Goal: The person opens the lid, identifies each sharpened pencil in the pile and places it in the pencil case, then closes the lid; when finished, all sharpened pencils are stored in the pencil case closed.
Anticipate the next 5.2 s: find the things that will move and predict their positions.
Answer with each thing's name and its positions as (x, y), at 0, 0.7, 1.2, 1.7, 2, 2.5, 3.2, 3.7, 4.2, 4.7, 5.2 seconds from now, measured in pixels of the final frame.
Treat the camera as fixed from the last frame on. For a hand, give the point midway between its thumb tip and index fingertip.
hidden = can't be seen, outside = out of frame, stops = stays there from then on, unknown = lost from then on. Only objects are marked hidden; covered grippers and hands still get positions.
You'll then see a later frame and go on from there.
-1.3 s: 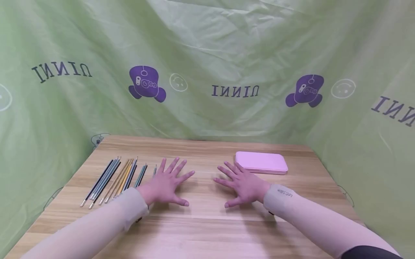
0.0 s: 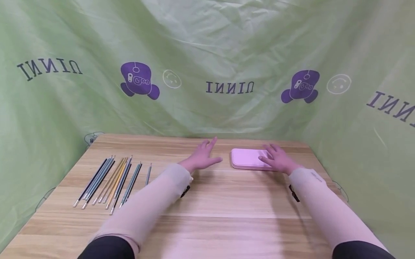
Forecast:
pink pencil case: (255, 159) (253, 159) (233, 164) (217, 172) (211, 177) (208, 181) (208, 178) (207, 176) (207, 176) (213, 182) (214, 178)
left hand: (219, 148) (236, 158) (210, 164) (194, 173) (186, 177) (186, 183) (188, 178) (188, 174) (188, 173) (190, 178) (194, 187)
right hand: (263, 152) (274, 159) (254, 164) (240, 172) (235, 176) (231, 183) (212, 182) (213, 179) (213, 180) (214, 174) (215, 154)

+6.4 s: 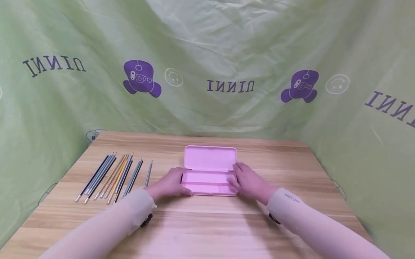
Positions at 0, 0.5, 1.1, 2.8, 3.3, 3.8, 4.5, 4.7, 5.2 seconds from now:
teal pencil: (100, 173) (100, 173) (100, 173) (102, 174) (103, 173) (104, 166) (149, 147) (160, 148) (178, 158)
left hand: (192, 185) (185, 184) (159, 164) (99, 171) (101, 173) (105, 165) (148, 145) (160, 146) (179, 157)
right hand: (231, 172) (225, 180) stops

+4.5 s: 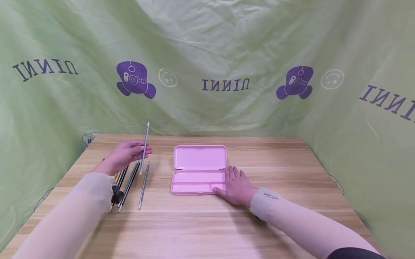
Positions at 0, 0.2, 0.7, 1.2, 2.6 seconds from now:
teal pencil: (145, 148) (156, 149) (175, 158) (191, 165) (200, 180)
left hand: (145, 147) (156, 147) (176, 157) (192, 166) (194, 173)

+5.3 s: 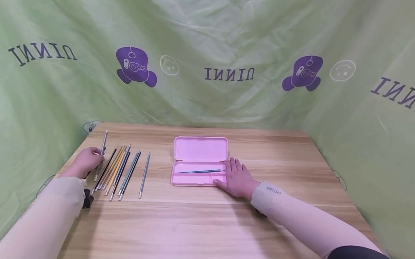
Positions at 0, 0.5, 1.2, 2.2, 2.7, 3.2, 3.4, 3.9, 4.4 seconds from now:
teal pencil: hidden (108, 146) (154, 137) (196, 154) (201, 163) (200, 170) stops

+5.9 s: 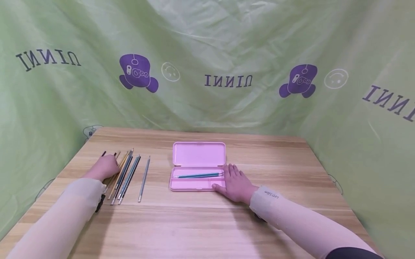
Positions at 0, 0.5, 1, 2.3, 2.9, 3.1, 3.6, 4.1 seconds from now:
pale yellow pencil: hidden hidden hidden (170, 147) (193, 159) (196, 163) (199, 172) (198, 173)

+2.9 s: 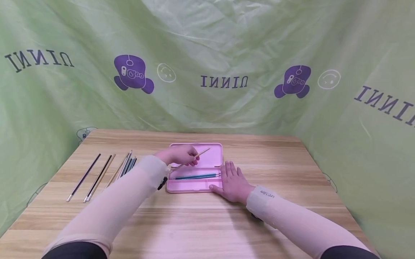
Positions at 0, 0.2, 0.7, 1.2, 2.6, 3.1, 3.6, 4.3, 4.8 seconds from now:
pale yellow pencil: (190, 160) (193, 164) (196, 173) stops
orange-yellow pencil: hidden hidden hidden hidden hidden hidden (124, 162) (153, 149) (178, 147)
left hand: (195, 162) (196, 168) (197, 173) (186, 162) unknown

